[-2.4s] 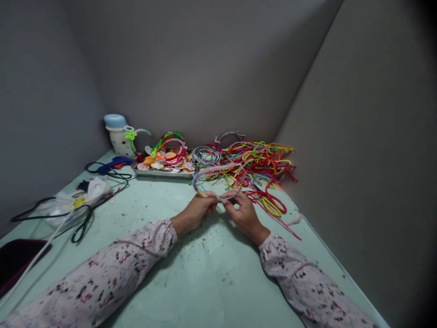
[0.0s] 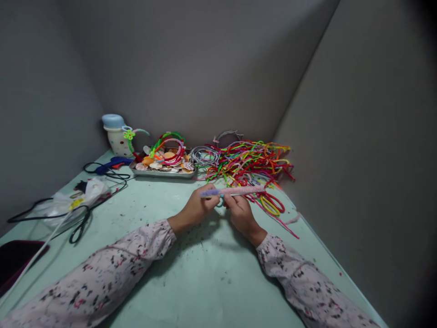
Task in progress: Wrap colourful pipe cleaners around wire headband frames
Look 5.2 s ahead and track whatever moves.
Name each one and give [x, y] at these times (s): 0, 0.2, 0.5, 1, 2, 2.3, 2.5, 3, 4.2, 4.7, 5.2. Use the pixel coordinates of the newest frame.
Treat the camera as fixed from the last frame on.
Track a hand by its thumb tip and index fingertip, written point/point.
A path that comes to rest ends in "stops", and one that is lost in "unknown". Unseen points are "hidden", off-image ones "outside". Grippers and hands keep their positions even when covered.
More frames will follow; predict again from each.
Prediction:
pink and purple wrapped headband: [231, 191] [232, 193] [229, 203] [231, 201] [221, 188] [213, 182] [206, 167] [208, 164] [214, 178] [211, 174] [212, 170]
light blue pipe cleaner: [221, 201] [222, 201] [221, 196] [221, 195] [221, 193] [217, 193] [218, 198] [222, 219] [225, 235] stops
left hand: [218, 198]/[215, 201] [217, 199]/[216, 201] [218, 198]/[216, 199] [218, 196]/[221, 198] [216, 193]/[214, 201] [214, 185]/[211, 195] [211, 179]/[206, 188] [215, 189]/[212, 195] [216, 199]/[214, 206] stops
right hand: [226, 195]/[225, 205] [226, 194]/[226, 206] [225, 196]/[223, 203] [225, 194]/[225, 206] [229, 193]/[226, 199] [219, 202]/[210, 198] [227, 197]/[213, 198] [226, 194]/[225, 188] [225, 195]/[223, 197] [221, 201]/[221, 197] [219, 203]/[218, 198]

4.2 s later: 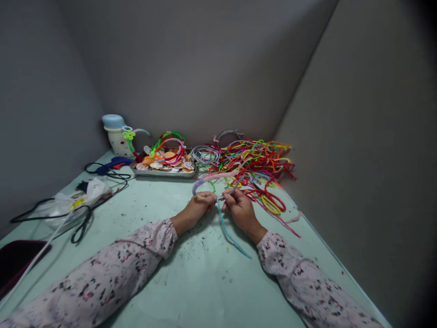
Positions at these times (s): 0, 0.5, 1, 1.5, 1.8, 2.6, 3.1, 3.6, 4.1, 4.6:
pink and purple wrapped headband: [214, 177] [211, 173] [213, 169] [215, 177] [216, 181] [219, 198] [222, 203] [220, 192] [224, 195] [225, 199]
light blue pipe cleaner: [226, 233] [226, 232] [226, 233] [216, 237] [214, 234] [218, 211] [223, 211] [217, 201] [224, 205] [227, 205]
right hand: [226, 194]/[224, 196] [222, 200]/[221, 196] [220, 202]/[219, 197] [219, 201]/[220, 199] [219, 201]/[221, 199] [220, 199]/[223, 203] [225, 202]/[224, 202] [220, 199]/[221, 203] [222, 200]/[222, 209] [224, 199]/[223, 204]

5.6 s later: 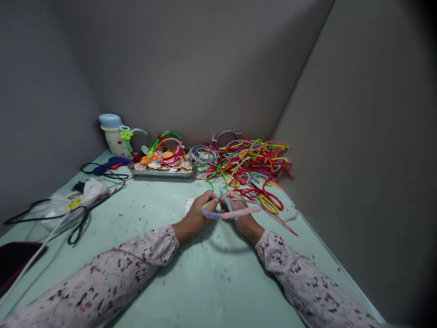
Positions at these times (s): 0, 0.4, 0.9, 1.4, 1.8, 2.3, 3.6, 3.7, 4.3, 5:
pink and purple wrapped headband: [229, 215] [231, 215] [212, 179] [214, 189] [214, 192] [215, 196] [215, 201] stops
light blue pipe cleaner: [225, 198] [220, 177] [214, 187] [211, 170] [214, 171] [219, 172] [217, 194] stops
left hand: [219, 200]/[217, 206] [220, 201]/[218, 206] [212, 197]/[210, 204] [213, 195]/[209, 204] [213, 195]/[208, 205] [213, 197]/[209, 204] [215, 194]/[212, 201] stops
right hand: [223, 199]/[224, 207] [223, 198]/[224, 206] [219, 200]/[221, 193] [220, 199]/[218, 195] stops

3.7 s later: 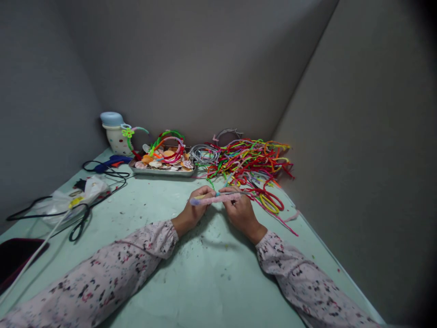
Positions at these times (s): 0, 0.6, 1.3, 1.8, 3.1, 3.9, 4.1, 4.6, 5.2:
pink and purple wrapped headband: [215, 200] [215, 200] [216, 202] [218, 200] [195, 160] [203, 164] [203, 164] [203, 165] [206, 169]
light blue pipe cleaner: [218, 193] [218, 193] [219, 194] [220, 193] [236, 222] [227, 241] [228, 241] [220, 242] [222, 220]
left hand: [215, 192]/[213, 199] [215, 192]/[214, 199] [216, 192]/[215, 199] [217, 194]/[215, 199] [214, 195]/[212, 197] [214, 201]/[211, 202] [215, 201]/[211, 203] stops
right hand: [224, 196]/[218, 194] [225, 195]/[219, 196] [224, 195]/[219, 196] [226, 195]/[220, 195] [222, 197]/[218, 196] [219, 204]/[218, 201] stops

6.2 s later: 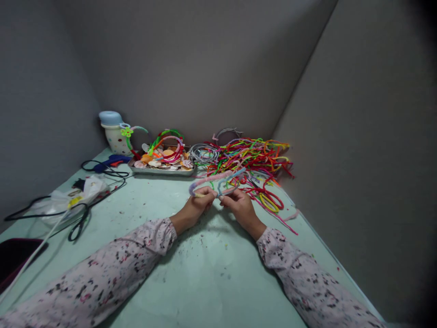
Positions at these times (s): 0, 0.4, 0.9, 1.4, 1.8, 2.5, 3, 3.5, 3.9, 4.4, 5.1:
pink and purple wrapped headband: [210, 179] [213, 183] [213, 183] [215, 186] [220, 191] [221, 196] [223, 196] [224, 199] [224, 198] [224, 198] [222, 195]
light blue pipe cleaner: [227, 180] [224, 170] [223, 169] [223, 170] [222, 168] [224, 170] [224, 169] [225, 170] [225, 171] [225, 177] [224, 174]

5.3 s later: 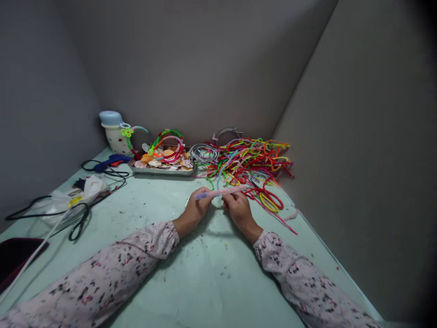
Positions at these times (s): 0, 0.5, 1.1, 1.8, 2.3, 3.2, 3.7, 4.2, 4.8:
light blue pipe cleaner: [223, 170] [223, 170] [222, 174] [216, 198] hidden hidden hidden hidden hidden

